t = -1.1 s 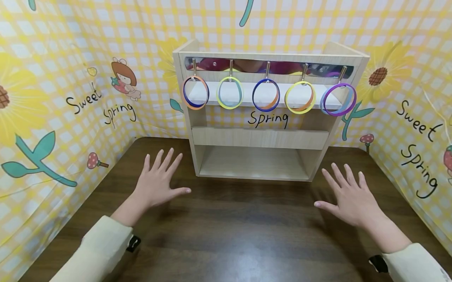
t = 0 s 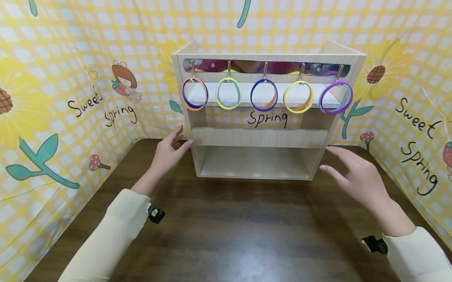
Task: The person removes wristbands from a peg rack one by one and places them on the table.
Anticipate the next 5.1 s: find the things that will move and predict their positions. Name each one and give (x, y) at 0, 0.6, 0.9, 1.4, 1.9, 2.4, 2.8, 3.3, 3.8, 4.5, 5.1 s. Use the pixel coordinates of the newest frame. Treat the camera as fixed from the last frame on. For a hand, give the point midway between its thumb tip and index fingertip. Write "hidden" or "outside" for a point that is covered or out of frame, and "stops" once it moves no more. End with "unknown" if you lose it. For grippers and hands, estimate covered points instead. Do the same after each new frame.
purple wristband: (335, 98) (335, 98) (335, 98) (335, 98) (337, 98) (338, 99) (339, 96) (338, 96) (303, 129) (264, 161) (241, 178)
left hand: (181, 133) (186, 121) stops
right hand: (315, 158) (332, 129) (338, 120) (340, 114) (333, 108) (336, 106) (340, 100) (340, 102) (308, 132) (268, 162) (243, 178)

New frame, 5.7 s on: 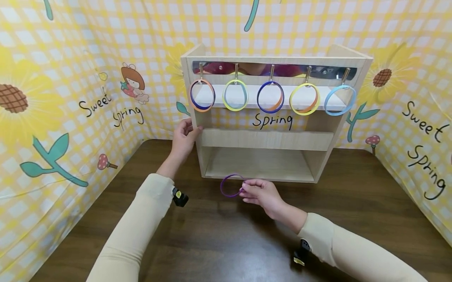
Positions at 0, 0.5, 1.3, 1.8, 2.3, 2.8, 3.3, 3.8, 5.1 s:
purple wristband: (232, 186) (224, 195) stops
right hand: (235, 185) (226, 192) (222, 192) (222, 192) (221, 193) (222, 193) (224, 194) (238, 183) (312, 124)

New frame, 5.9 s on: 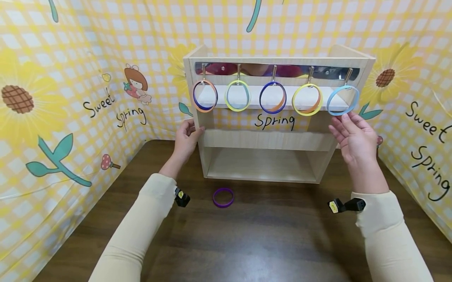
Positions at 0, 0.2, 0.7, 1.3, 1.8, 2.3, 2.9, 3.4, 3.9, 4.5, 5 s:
light blue wristband: (343, 100) (343, 101) (345, 100) (352, 93) (348, 100) (313, 130) (280, 157) (263, 172) (255, 182) (249, 190) (247, 193)
right hand: (333, 113) (335, 113) (338, 109) (350, 103) (346, 110) (317, 135) (284, 159) (267, 172) (257, 181) (251, 188) (249, 191)

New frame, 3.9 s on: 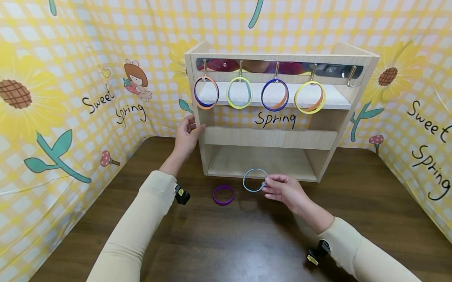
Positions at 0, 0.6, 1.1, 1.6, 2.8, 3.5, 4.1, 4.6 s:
light blue wristband: (256, 180) (250, 188) (248, 191) stops
right hand: (258, 179) (252, 186) (249, 189) (247, 189) (249, 191) (262, 173) (282, 145) (298, 126)

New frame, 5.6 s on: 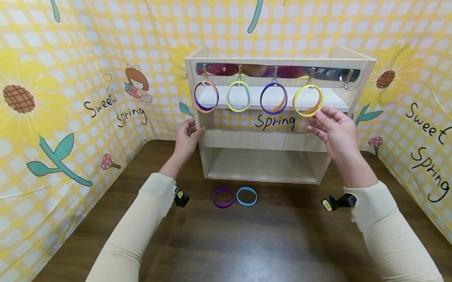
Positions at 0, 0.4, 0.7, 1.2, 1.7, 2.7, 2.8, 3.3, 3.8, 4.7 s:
yellow wristband: (309, 101) (308, 101) (309, 100) (312, 98) (309, 103) (289, 143) (288, 146) (284, 158) (281, 169) (275, 187)
right hand: (307, 110) (305, 109) (307, 108) (313, 106) (310, 110) (292, 146) (292, 148) (287, 158) (282, 168) (277, 186)

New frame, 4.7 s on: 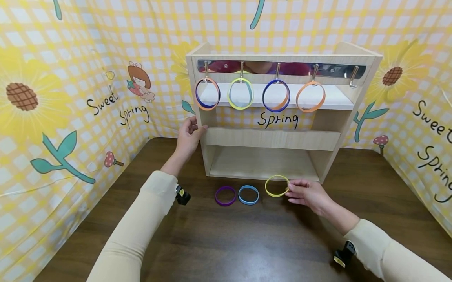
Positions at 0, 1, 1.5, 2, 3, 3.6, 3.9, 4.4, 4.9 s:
yellow wristband: (278, 186) (274, 195) stops
right hand: (279, 185) (276, 192) (275, 193) (274, 193) (274, 194) (276, 190) (276, 186) (278, 174) (297, 139)

